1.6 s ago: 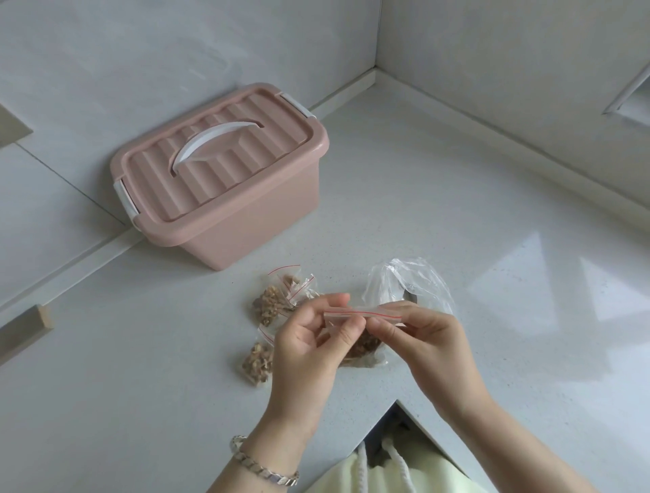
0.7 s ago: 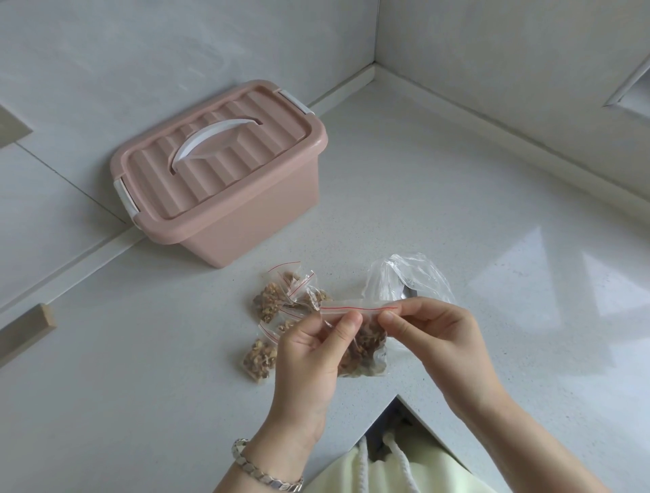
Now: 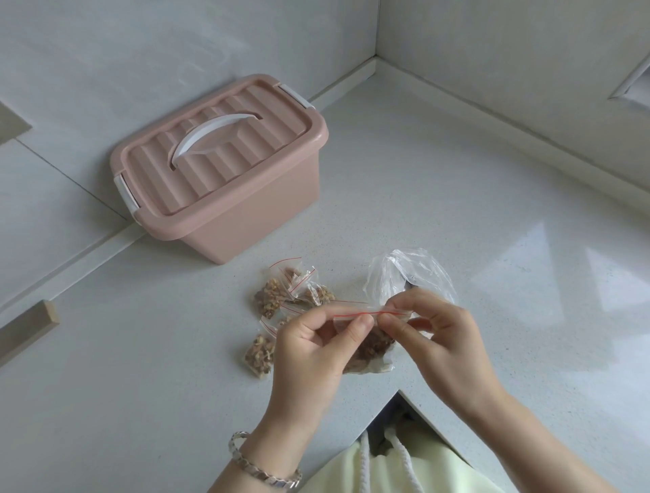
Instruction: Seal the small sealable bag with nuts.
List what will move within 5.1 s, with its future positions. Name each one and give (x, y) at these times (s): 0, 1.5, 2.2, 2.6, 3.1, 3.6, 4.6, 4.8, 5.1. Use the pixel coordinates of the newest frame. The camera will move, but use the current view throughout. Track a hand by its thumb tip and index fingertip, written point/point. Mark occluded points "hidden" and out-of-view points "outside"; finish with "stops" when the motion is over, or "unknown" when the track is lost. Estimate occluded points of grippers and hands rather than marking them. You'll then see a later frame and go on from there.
small zip bag of nuts: (368, 343) (371, 345) (337, 368) (337, 341) (329, 339) hidden hidden (326, 352) (326, 352)
small zip bag of nuts: (260, 352) (260, 352) (260, 352) (273, 345) (284, 338) (353, 331) (348, 344) (358, 339) (354, 334)
left hand: (375, 322)/(381, 314) (374, 326)/(370, 314) (337, 350)/(330, 355) (293, 343)/(262, 317) (311, 340)/(292, 330) (362, 317)/(362, 302) (340, 305)/(344, 318) (355, 305)/(354, 306) (343, 312)/(348, 316)
right hand: (375, 315)/(372, 319) (373, 325)/(365, 326) (347, 345)/(358, 346) (342, 325)/(346, 332) (337, 337)/(344, 320) (366, 308)/(355, 315) (381, 312)/(377, 320) (390, 308)/(383, 313) (367, 312)/(370, 309)

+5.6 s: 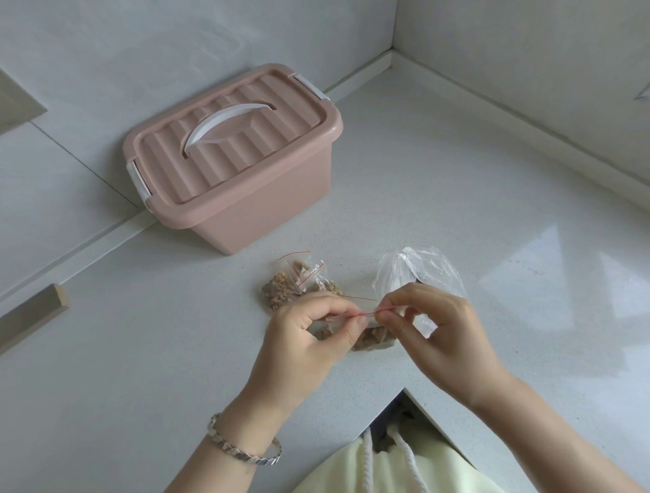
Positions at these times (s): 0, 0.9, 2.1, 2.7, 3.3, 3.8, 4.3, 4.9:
small zip bag of nuts: (372, 333) (340, 356) (378, 353) stops
small zip bag of nuts: (288, 318) (288, 318) (326, 306) (359, 324) (366, 328) (366, 331) (373, 332) (363, 342)
left hand: (368, 317)/(371, 315) (338, 351)/(331, 344) (340, 329)/(321, 312) (369, 307)/(368, 304) (364, 308)/(368, 299) (362, 316)/(371, 303) (359, 325)/(360, 311) (370, 328)/(379, 325)
right hand: (379, 310)/(369, 316) (351, 339)/(356, 343) (338, 316)/(342, 298) (373, 321)/(365, 311) (392, 309)/(385, 310) (377, 312)/(376, 315) (383, 309)/(382, 318) (373, 320)/(366, 323)

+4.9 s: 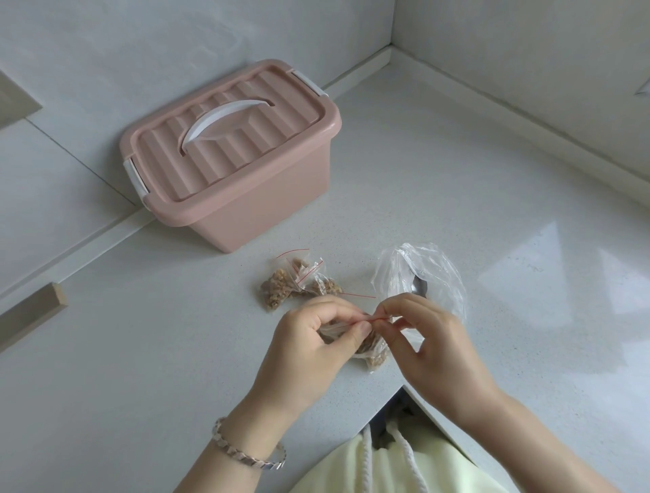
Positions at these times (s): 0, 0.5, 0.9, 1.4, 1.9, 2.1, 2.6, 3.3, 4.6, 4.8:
small zip bag of nuts: (361, 338) (358, 344) (333, 353) (337, 358) (338, 367) stops
small zip bag of nuts: (323, 286) (323, 286) (323, 286) (322, 285) (326, 278) (348, 297) (360, 330) (366, 333) (362, 334) (351, 317)
left hand: (369, 325)/(378, 322) (351, 332)/(351, 320) (317, 338)/(301, 330) (309, 278)/(297, 271) (319, 279)/(315, 283) (334, 297)/(332, 295) (369, 298)/(369, 295) (365, 294)/(370, 299) (363, 325)/(366, 320) (347, 312)/(346, 308)
right hand: (372, 317)/(365, 320) (370, 323)/(363, 325) (342, 329)/(336, 332) (350, 334)/(347, 327) (366, 312)/(363, 296) (348, 299)/(354, 263) (368, 311)/(359, 304) (390, 301)/(382, 307) (368, 313)/(360, 316) (364, 298)/(357, 303)

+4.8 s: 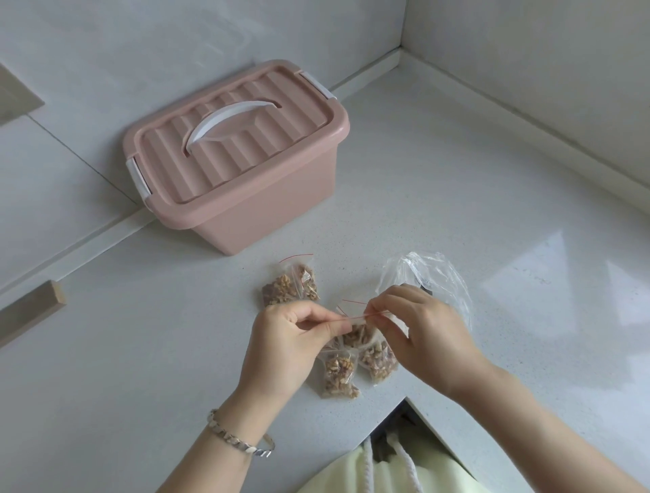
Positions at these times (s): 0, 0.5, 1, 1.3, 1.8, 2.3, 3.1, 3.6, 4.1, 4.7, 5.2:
small zip bag of nuts: (357, 331) (340, 285) (356, 284) stops
small zip bag of nuts: (277, 291) (285, 289) (284, 288) (322, 296) (363, 324) (371, 347) (371, 344) (381, 332) (377, 338) (378, 343) (355, 332)
left hand: (353, 325)/(352, 322) (303, 303)/(293, 277) (296, 296)/(282, 280) (341, 308)/(318, 282) (364, 307)/(368, 301) (357, 303)/(370, 306) (354, 307)/(370, 307) (371, 320)/(373, 308) (374, 318)/(379, 311) (371, 326)/(375, 327) (336, 325)/(341, 323)
right hand: (371, 312)/(363, 316) (344, 271)/(347, 274) (351, 290)/(346, 291) (325, 303)/(331, 297) (374, 303)/(363, 309) (384, 317)/(379, 320) (410, 305)/(389, 309) (410, 304)/(392, 305) (396, 313)/(383, 313) (393, 320)/(382, 321) (367, 317)/(358, 313)

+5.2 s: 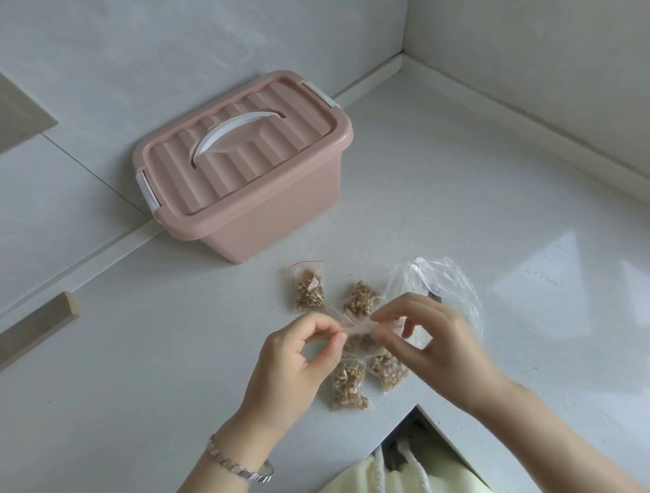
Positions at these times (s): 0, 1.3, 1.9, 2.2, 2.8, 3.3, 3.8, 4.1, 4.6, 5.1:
small zip bag of nuts: (363, 342) (358, 306) stops
small zip bag of nuts: (309, 288) (307, 285) (357, 309) (374, 313) (390, 335) (386, 335) (388, 340) (390, 343) (387, 329) (374, 337)
left hand: (344, 335)/(349, 333) (316, 286)/(303, 278) (333, 298)/(345, 285) (368, 305)/(372, 293) (400, 309)/(402, 305) (391, 309)/(400, 304) (396, 313)/(409, 309) (402, 314)/(407, 309) (383, 312)/(388, 312) (371, 315)/(385, 314)
right hand: (375, 326)/(366, 322) (359, 283)/(354, 282) (376, 301)/(369, 292) (393, 303)/(380, 289) (401, 305)/(395, 311) (410, 310)/(403, 314) (407, 312)/(399, 311) (402, 305)/(399, 315) (404, 306)/(399, 308) (378, 310)/(385, 320)

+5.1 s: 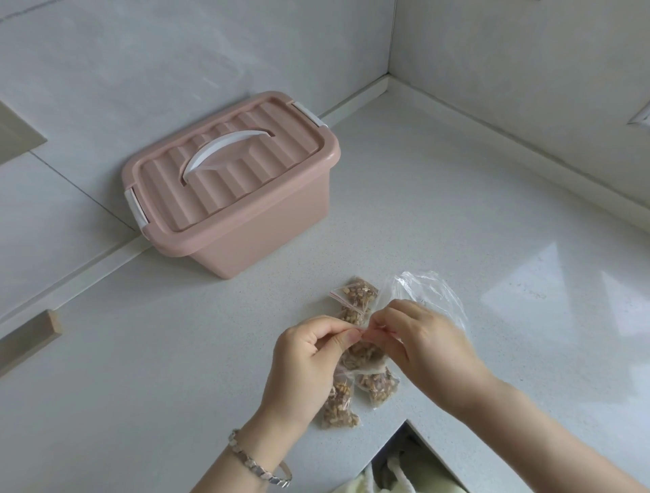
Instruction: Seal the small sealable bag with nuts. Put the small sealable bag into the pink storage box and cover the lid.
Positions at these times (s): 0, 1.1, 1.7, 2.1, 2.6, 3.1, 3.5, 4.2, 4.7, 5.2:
pink storage box: (247, 209) (241, 204) (252, 201) (270, 206) (280, 210) (279, 218) (284, 224) (275, 210) stops
pink lid with white handle: (230, 166) (230, 166) (227, 162) (252, 172) (262, 172) (260, 180) (248, 142) (464, 199) (451, 213) (451, 213)
small zip bag of nuts: (363, 352) (339, 296) (339, 296) (339, 296) (339, 296) (339, 296) (339, 296) (339, 296) (339, 296) (312, 307)
left hand: (357, 330)/(370, 329) (195, 259)/(153, 238) (163, 225)/(153, 222) (173, 230)/(166, 222) (162, 224)/(166, 238) (149, 248)/(161, 257) (154, 227)/(183, 237) (206, 262)/(175, 250) (323, 310)/(318, 281) (299, 298)/(300, 302)
right hand: (363, 325)/(371, 334) (324, 260)/(330, 260) (315, 122)/(311, 120) (336, 128)/(348, 150) (303, 216)/(300, 196) (309, 224)/(297, 201) (302, 174)/(288, 148) (435, 228)/(437, 231) (379, 250)/(369, 245) (359, 313)/(352, 294)

